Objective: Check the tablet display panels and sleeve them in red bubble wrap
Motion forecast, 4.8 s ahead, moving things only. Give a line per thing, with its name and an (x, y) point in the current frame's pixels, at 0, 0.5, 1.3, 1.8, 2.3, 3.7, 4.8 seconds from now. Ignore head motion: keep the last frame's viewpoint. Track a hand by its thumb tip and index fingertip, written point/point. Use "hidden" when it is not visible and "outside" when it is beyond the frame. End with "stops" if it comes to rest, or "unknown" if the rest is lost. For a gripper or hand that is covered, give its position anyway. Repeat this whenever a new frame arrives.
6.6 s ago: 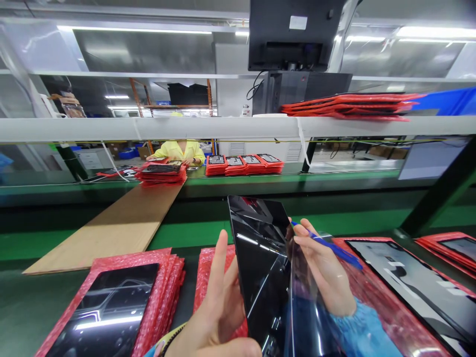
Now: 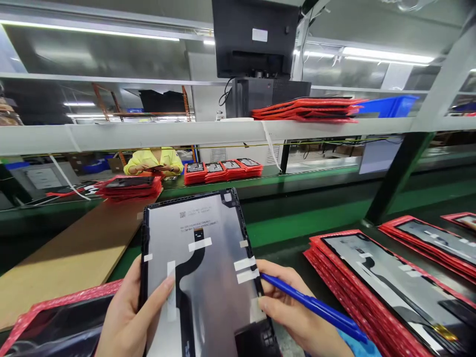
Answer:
tablet display panel: (205, 283) (209, 282) (217, 291) (221, 284) (217, 287) (232, 290) (227, 297)
blue pen: (312, 305) (312, 307) (319, 283) (319, 282) (297, 297) (241, 344) (255, 337)
right hand: (257, 303)/(249, 269) (253, 273)/(260, 293) (265, 262)/(259, 255) (266, 260)/(259, 254) (256, 279)/(260, 243) outside outside

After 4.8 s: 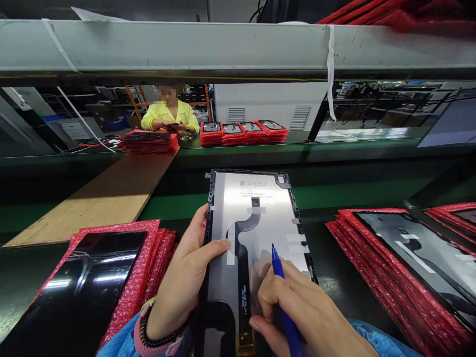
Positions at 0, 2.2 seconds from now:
tablet display panel: (254, 256) (268, 246)
left hand: (232, 235)/(222, 200) (177, 210)/(180, 201)

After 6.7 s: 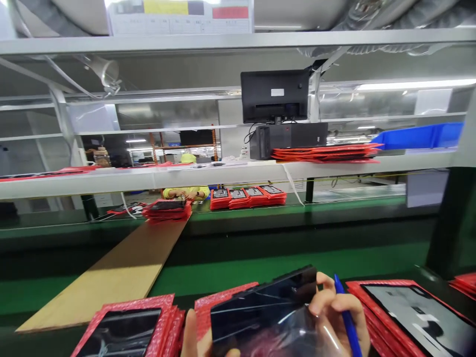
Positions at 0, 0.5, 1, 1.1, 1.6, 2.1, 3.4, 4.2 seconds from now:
tablet display panel: (268, 317) (264, 323) (249, 319) (245, 315) (244, 310) (251, 312) (227, 315) outside
blue pen: (347, 317) (341, 305) (333, 309) (332, 308) (332, 305) (323, 294) hidden (316, 320)
right hand: (320, 309)/(330, 310) (319, 305)/(331, 298) (305, 289)/(318, 288) (302, 284)/(315, 283) (298, 274)/(308, 270) (293, 271)/(296, 261) unknown

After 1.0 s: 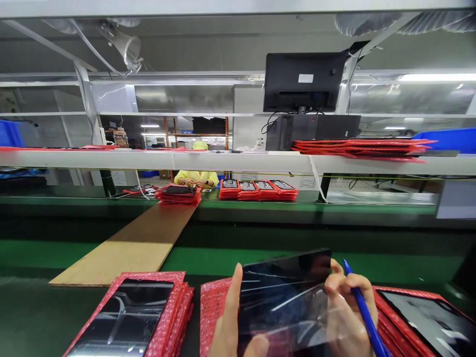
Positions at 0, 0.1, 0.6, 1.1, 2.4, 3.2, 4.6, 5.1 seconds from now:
tablet display panel: (285, 309) (283, 305) (282, 301) (285, 303) (268, 305) outside outside outside
blue pen: (364, 312) (362, 310) (362, 308) (346, 294) hidden (331, 318) outside outside
red bubble wrap sleeve: (213, 312) (213, 312) (213, 312) (213, 312) (213, 312) (213, 312) (213, 312) outside
left hand: (250, 324)/(234, 269) (245, 321)/(234, 262) (237, 290)/(244, 270) (267, 325)/(272, 276) (229, 272)/(250, 256) (215, 302)/(212, 294) (226, 340)/(220, 314) (105, 326)/(119, 313)
right hand: (332, 287)/(346, 288) (327, 282)/(342, 283) (323, 271)/(332, 268) (313, 267)/(315, 257) unknown

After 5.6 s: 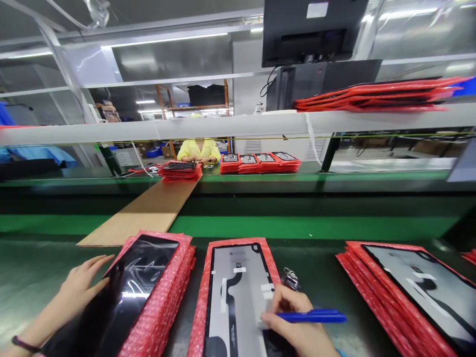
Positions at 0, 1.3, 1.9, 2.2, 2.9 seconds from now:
tablet display panel: (123, 296) (147, 255) stops
tablet display panel: (242, 302) (250, 286) (244, 236) (242, 239) (233, 234)
blue pen: (306, 317) (332, 301) (365, 282) (337, 273) (312, 254)
left hand: (117, 273)/(117, 259) (239, 274)/(236, 249) (226, 211)/(217, 194) (226, 220)/(212, 201) (217, 223)/(215, 215)
right hand: (261, 313)/(280, 322) (291, 279)/(287, 283) (310, 243)/(291, 234) (287, 239)/(284, 250) (280, 228)/(271, 219)

